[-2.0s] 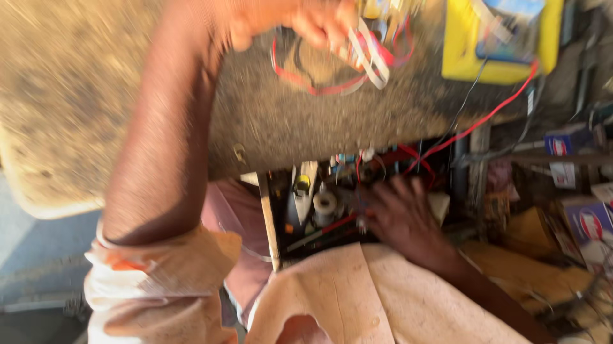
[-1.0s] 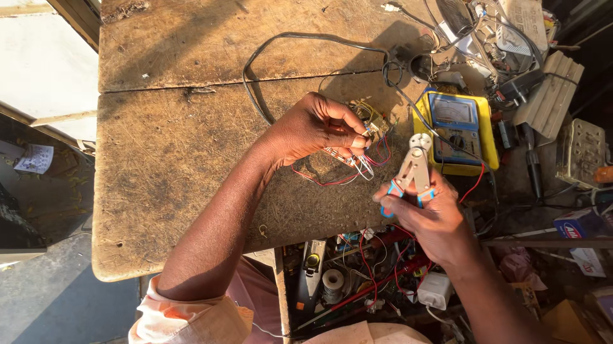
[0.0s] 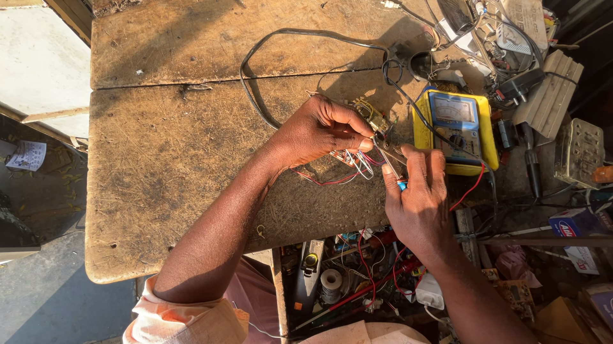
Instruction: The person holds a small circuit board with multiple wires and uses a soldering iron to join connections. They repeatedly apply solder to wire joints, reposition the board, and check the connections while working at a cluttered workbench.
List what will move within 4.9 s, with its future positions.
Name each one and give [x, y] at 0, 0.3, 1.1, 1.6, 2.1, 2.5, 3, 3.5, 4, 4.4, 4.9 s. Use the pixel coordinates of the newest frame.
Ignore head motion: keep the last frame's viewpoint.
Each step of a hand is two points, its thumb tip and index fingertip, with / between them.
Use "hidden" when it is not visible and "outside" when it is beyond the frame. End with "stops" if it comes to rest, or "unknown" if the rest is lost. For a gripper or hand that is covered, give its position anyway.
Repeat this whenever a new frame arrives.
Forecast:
blue-handled wire cutters: [394, 168] [393, 168] [393, 166] [391, 150] [387, 149] [418, 151] [424, 167] [396, 153] [394, 151] [394, 150] [383, 153]
left hand: [367, 145]/[372, 136] [366, 145]/[372, 137] [368, 143]/[371, 141] [365, 128]/[369, 128] [378, 142]/[347, 140] [373, 126]/[352, 128] [363, 129]/[371, 119] [364, 132]/[376, 122] [366, 134]/[375, 125] [366, 136]/[379, 126] [373, 148]/[356, 131]
right hand: [387, 171]/[401, 147] [387, 171]/[402, 148] [387, 173]/[392, 162] [393, 161]/[400, 144] [391, 161]/[398, 144] [404, 153]/[400, 147] [410, 175]/[409, 159] [392, 153]/[406, 126] [393, 154]/[405, 128] [391, 150]/[400, 135] [384, 153]/[389, 140]

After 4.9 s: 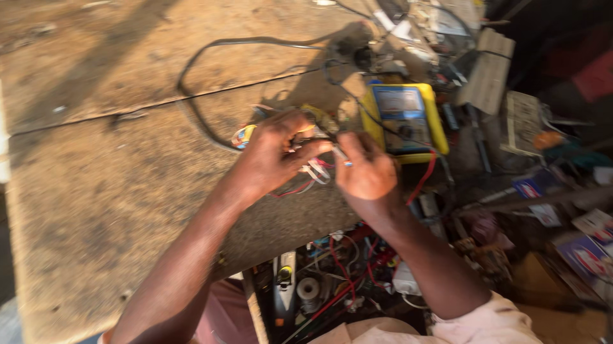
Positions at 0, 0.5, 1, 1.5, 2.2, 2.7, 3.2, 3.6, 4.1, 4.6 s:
blue-handled wire cutters: [340, 153] [362, 144] [356, 259] [346, 270] stops
yellow and blue multimeter: [402, 121] [402, 121] [402, 121] [403, 118] [390, 87] [393, 140] stops
small round yellow flux tin: hidden hidden hidden hidden hidden [388, 92] [394, 86] [411, 66] [339, 115] [332, 118]
left hand: [327, 150]/[309, 135] [316, 137]/[287, 133] [306, 123]/[297, 109] [309, 119]/[299, 101] [305, 121]/[297, 109] [304, 123]/[299, 107] [300, 118]/[304, 108] [311, 119]/[311, 104] [313, 128]/[314, 117] [312, 126]/[315, 117]
right hand: [340, 153]/[342, 139] [355, 149]/[362, 144] [351, 270]/[359, 239] [391, 151]/[434, 101] [379, 122]/[418, 81] [377, 184]/[414, 124] [396, 99]/[408, 84] [403, 87]/[426, 56] [342, 135]/[344, 93] [336, 136]/[338, 100]

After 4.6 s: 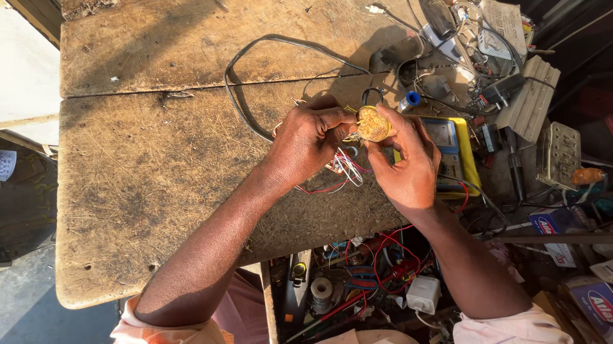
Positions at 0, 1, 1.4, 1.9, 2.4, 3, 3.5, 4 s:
small round yellow flux tin: [374, 123] [445, 142] stops
blue solder spool: [409, 101] [409, 101] [409, 100] [457, 121] [463, 164] [441, 140] [427, 136] [427, 136]
left hand: [349, 129]/[355, 120] [342, 125]/[344, 120] [340, 124]/[340, 120] [340, 127]/[341, 123] [338, 125]/[338, 123] [338, 126]/[340, 123] [338, 125]/[339, 123] [329, 123]/[329, 118]
right hand: [371, 142]/[381, 106] [437, 155]/[462, 131] [410, 105]/[415, 84] [458, 125]/[466, 117] [455, 170]/[464, 156] [438, 152]/[446, 131] [501, 141]/[514, 124] [514, 195]/[530, 189]

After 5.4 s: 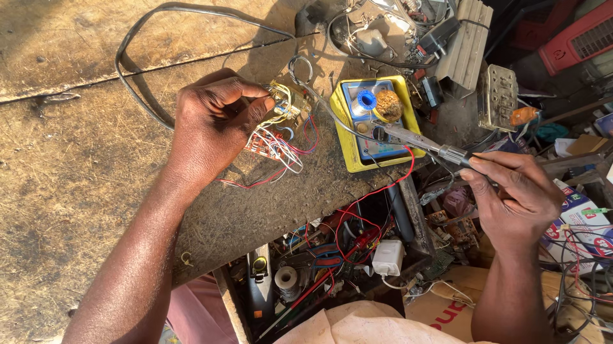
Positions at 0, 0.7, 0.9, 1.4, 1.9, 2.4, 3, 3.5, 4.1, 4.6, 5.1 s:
black-handled soldering iron: [454, 155] [451, 154] [454, 154] [454, 147] [405, 133] [401, 133] [400, 135] stops
left hand: [270, 105]/[268, 101] [271, 105]/[269, 101] [270, 107]/[267, 100] [282, 111]/[285, 102] [290, 117]/[291, 110] [288, 119]/[294, 112] [287, 120]/[295, 112] [290, 121]/[294, 114] [286, 120]/[295, 113] stops
right hand: [465, 170]/[478, 164] [461, 168]/[474, 161] [466, 170]/[478, 160] [478, 158]/[485, 151] [428, 143]/[431, 134] [424, 142]/[426, 134] [423, 144]/[424, 136] [421, 147]/[426, 139] [417, 149]/[423, 142] [418, 146]/[427, 136] [419, 147]/[427, 137]

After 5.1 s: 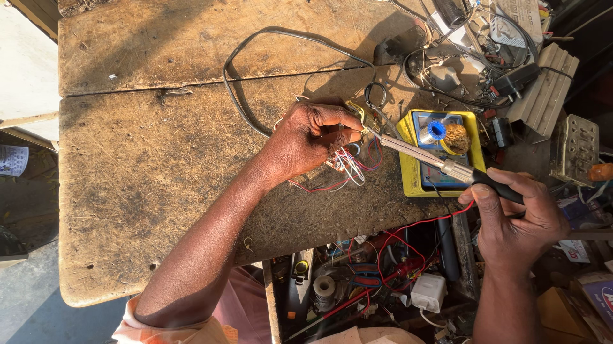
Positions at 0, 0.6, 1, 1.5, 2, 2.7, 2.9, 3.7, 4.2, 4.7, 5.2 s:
black-handled soldering iron: [461, 172] [460, 172] [460, 172] [459, 172] [552, 166] [461, 175] [460, 175] [457, 176] [458, 177] [487, 173] [599, 199]
left hand: [353, 135]/[363, 132] [352, 134]/[361, 130] [350, 134]/[360, 131] [353, 132]/[361, 127] [348, 122]/[354, 118] [351, 137]/[360, 130] [354, 141]/[361, 132] [357, 142]/[365, 134] [356, 142]/[363, 135] [353, 138]/[361, 132] [340, 135]/[342, 128]
right hand: [481, 184]/[492, 176] [480, 182]/[490, 175] [481, 182]/[489, 176] [481, 182]/[488, 175] [576, 193]/[576, 189] [480, 190]/[487, 184] [479, 188]/[484, 182] [477, 190]/[483, 184] [480, 190]/[484, 183] [512, 189]/[513, 183] [609, 219]/outside

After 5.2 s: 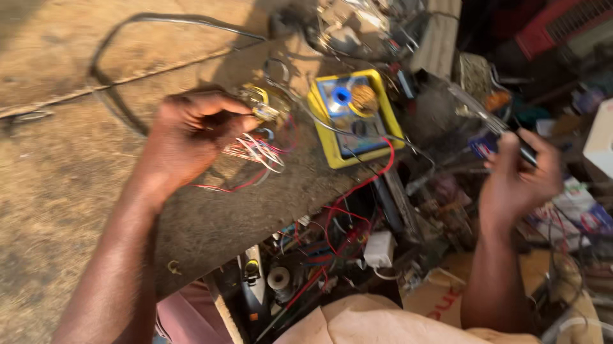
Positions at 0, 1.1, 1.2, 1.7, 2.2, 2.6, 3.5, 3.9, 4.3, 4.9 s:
small circuit board with colored wires: [249, 149] [257, 149] [260, 150] [261, 149] [260, 150] [259, 145] [229, 133] [227, 129] [257, 131] [267, 126]
small round yellow flux tin: [363, 99] [367, 98] [373, 91] [287, 111] [284, 119] [335, 98] [369, 109] stops
black-handled soldering iron: [498, 126] hidden hidden [435, 112] stops
left hand: [250, 123]/[251, 115] [265, 124]/[265, 115] [271, 122]/[270, 115] [272, 121]/[275, 115] [272, 123]/[270, 117] [258, 108]/[262, 109] [203, 89]/[205, 86] [195, 85]/[198, 82] [214, 85]/[220, 83] [229, 80]/[237, 77]
right hand: [509, 142]/[522, 133] [365, 116]/[381, 86] [376, 111]/[391, 77] [302, 129]/[300, 85] [295, 136]/[292, 94] [333, 124]/[350, 87] [242, 159]/[234, 134] [252, 135]/[245, 127] [290, 135]/[292, 129] [300, 130]/[299, 116]

